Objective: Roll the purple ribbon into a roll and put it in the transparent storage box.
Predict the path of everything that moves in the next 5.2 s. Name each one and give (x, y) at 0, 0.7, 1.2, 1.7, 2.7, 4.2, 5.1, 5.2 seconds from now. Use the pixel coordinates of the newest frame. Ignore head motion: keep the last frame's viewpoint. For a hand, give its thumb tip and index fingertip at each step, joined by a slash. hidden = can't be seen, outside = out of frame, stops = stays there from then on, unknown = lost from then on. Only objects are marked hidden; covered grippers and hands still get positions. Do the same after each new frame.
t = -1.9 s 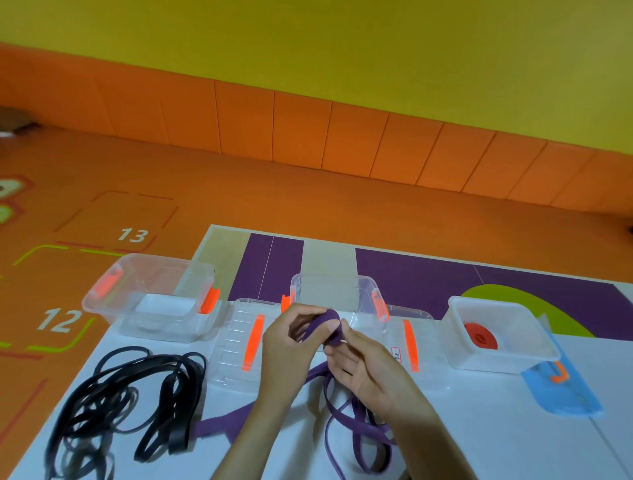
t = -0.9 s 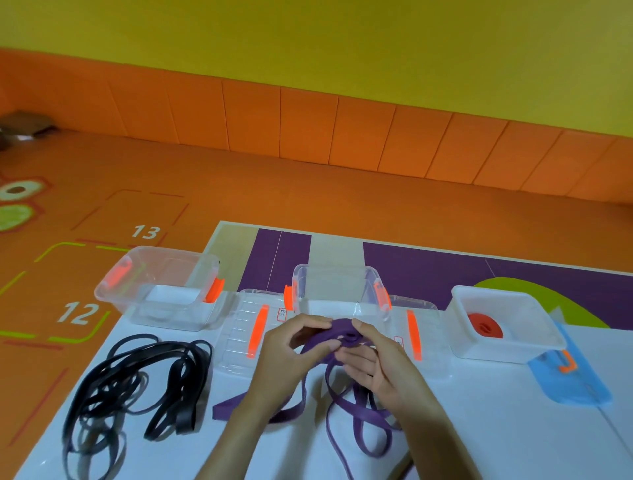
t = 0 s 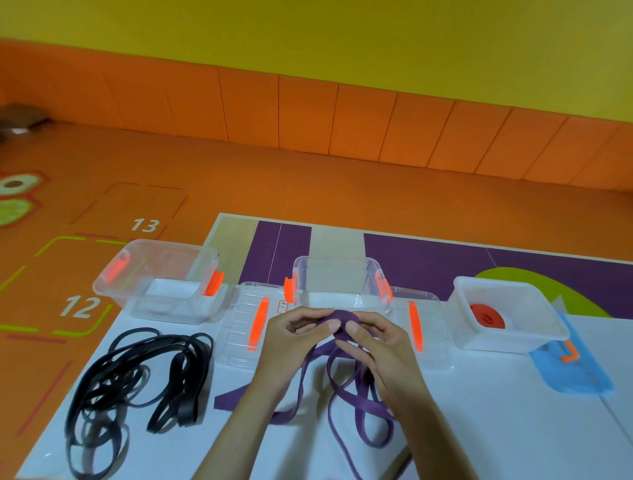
left hand: (335, 323)/(333, 311) (324, 322)/(320, 313) (329, 320)/(329, 323) (326, 322)/(321, 314) (332, 330)/(332, 313) (332, 325)/(330, 309) (338, 330)/(330, 314) (340, 331)/(334, 316)
right hand: (349, 324)/(346, 316) (337, 336)/(337, 322) (339, 336)/(339, 325) (347, 331)/(346, 322) (349, 322)/(347, 314) (347, 333)/(347, 319) (342, 329)/(342, 316) (343, 329)/(342, 316)

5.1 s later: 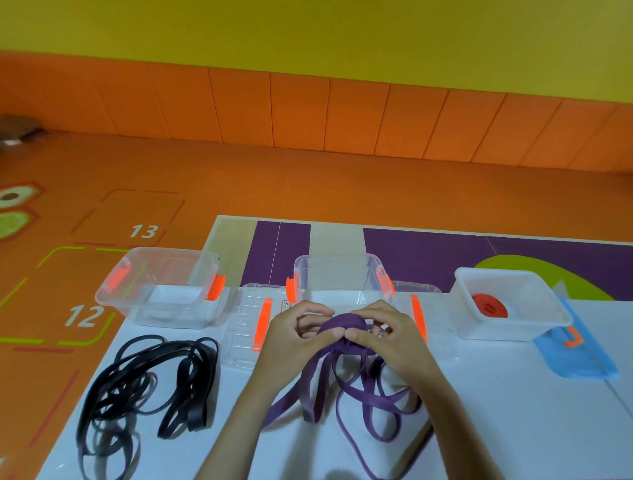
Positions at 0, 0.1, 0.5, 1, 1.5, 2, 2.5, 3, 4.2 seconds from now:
purple ribbon: (346, 330) (346, 329) (349, 324) (349, 332) (354, 336) (353, 323) (357, 311) (356, 319) (354, 268)
left hand: (342, 330)/(332, 314) (343, 331)/(337, 316) (342, 330)/(341, 320) (341, 328)/(340, 321) (346, 331)/(347, 325) (344, 319)/(345, 315) (346, 316)/(342, 308) (350, 324)/(344, 311) (340, 272)/(342, 255)
right hand: (346, 329)/(345, 316) (346, 328)/(345, 316) (359, 319)/(354, 313) (359, 334)/(357, 328) (356, 335)/(357, 325) (362, 330)/(359, 317) (366, 313)/(361, 305) (364, 302)/(360, 301) (368, 277)/(368, 253)

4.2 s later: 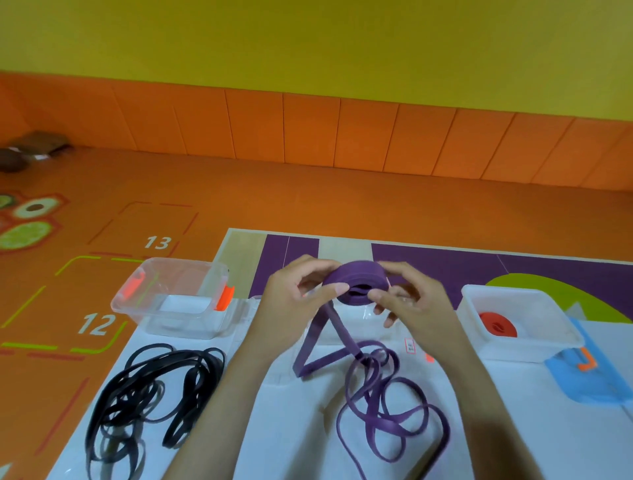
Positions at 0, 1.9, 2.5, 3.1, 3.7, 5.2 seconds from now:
purple ribbon: (356, 282) (361, 207) (360, 257) (364, 276) (371, 269) (363, 260)
left hand: (343, 285)/(345, 269) (354, 180)/(345, 173) (348, 237)/(344, 229) (349, 260)/(349, 248) (358, 261)/(351, 247) (347, 251)/(346, 256)
right hand: (370, 291)/(370, 268) (378, 197)/(363, 200) (374, 248)/(363, 263) (380, 267)/(366, 276) (385, 271)/(373, 269) (382, 261)/(377, 251)

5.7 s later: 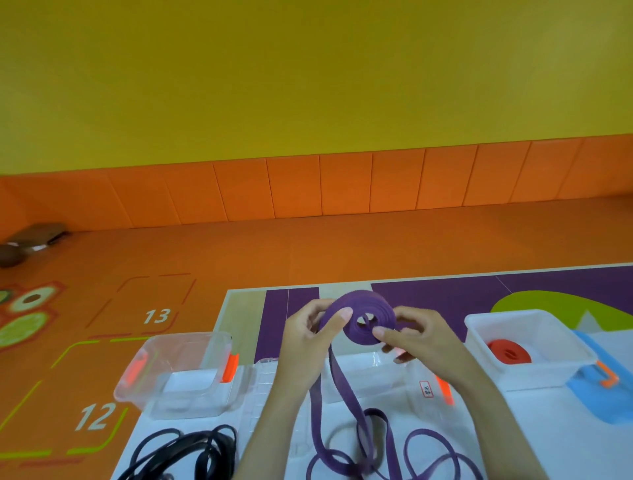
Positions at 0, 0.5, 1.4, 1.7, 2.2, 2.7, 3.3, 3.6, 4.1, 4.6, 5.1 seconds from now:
purple ribbon: (361, 318) (374, 315) (357, 326) (358, 339) (364, 342) (364, 332) (358, 329) (355, 347) (356, 347) (355, 342) (359, 359)
left hand: (348, 310)/(348, 306) (360, 312)/(354, 304) (346, 325)/(342, 312) (349, 332)/(347, 320) (342, 342)/(343, 332) (345, 336)/(343, 325) (338, 332)/(332, 318) (339, 334)/(339, 322) (344, 338)/(345, 325) (340, 331)/(342, 322) (350, 337)/(352, 330)
right hand: (375, 328)/(375, 324) (387, 315)/(383, 312) (372, 323)/(375, 312) (370, 339)/(368, 324) (376, 339)/(374, 313) (381, 324)/(373, 313) (367, 325)/(366, 314) (362, 334)/(358, 309) (371, 337)/(366, 315) (375, 331)/(370, 317) (370, 345)/(362, 328)

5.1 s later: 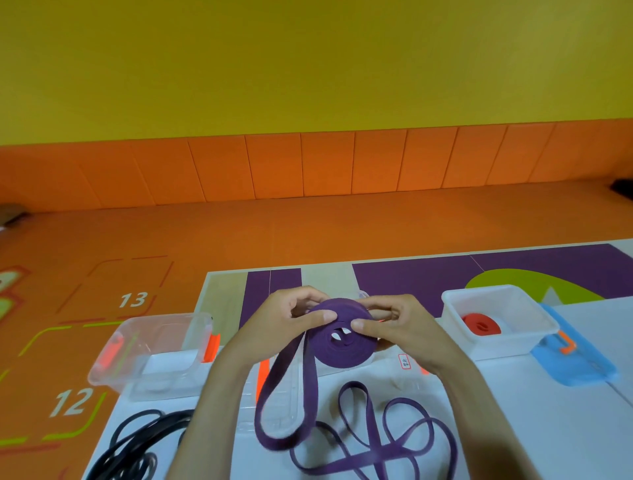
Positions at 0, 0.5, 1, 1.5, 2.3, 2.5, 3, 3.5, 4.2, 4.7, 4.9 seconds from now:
purple ribbon: (341, 334) (342, 318) (357, 339) (354, 339) (365, 338) (365, 334) (364, 350) (348, 349) (358, 356) (370, 350) (368, 351)
left hand: (333, 312)/(335, 305) (316, 310)/(321, 303) (339, 323)/(342, 313) (336, 320)/(341, 314) (355, 322)/(355, 306) (350, 323)/(353, 306) (354, 327)/(355, 316) (338, 335)/(339, 313) (349, 343)/(342, 319) (294, 329)/(291, 318) (287, 326)/(282, 317)
right hand: (353, 319)/(344, 303) (358, 316)/(354, 302) (355, 319)/(354, 313) (370, 324)/(363, 316) (370, 324)/(369, 314) (373, 323)/(371, 312) (353, 317)/(353, 313) (346, 330)/(344, 316) (348, 351)/(353, 341) (365, 337)/(369, 334) (364, 338)/(367, 334)

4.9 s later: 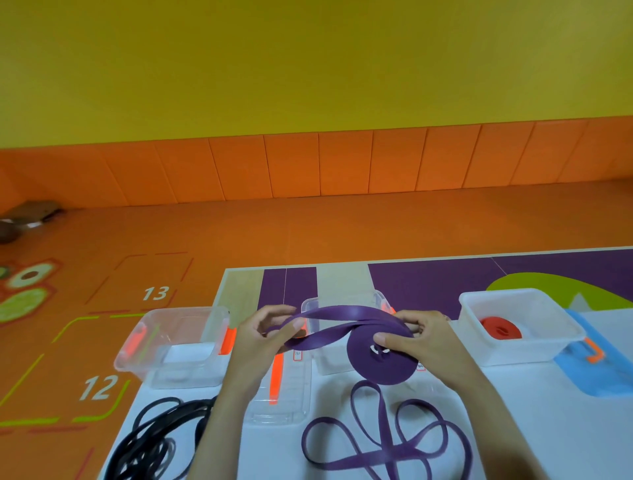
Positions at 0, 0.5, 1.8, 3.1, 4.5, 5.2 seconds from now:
left hand: (300, 321)/(296, 312) (289, 312)/(304, 309) (286, 333)/(288, 318) (365, 332)/(373, 323) (354, 330)/(351, 321) (342, 333)/(343, 328)
right hand: (377, 335)/(379, 331) (375, 337)/(376, 330) (374, 342)/(373, 334) (362, 343)/(367, 336) (387, 324)/(384, 316) (376, 323)/(374, 318)

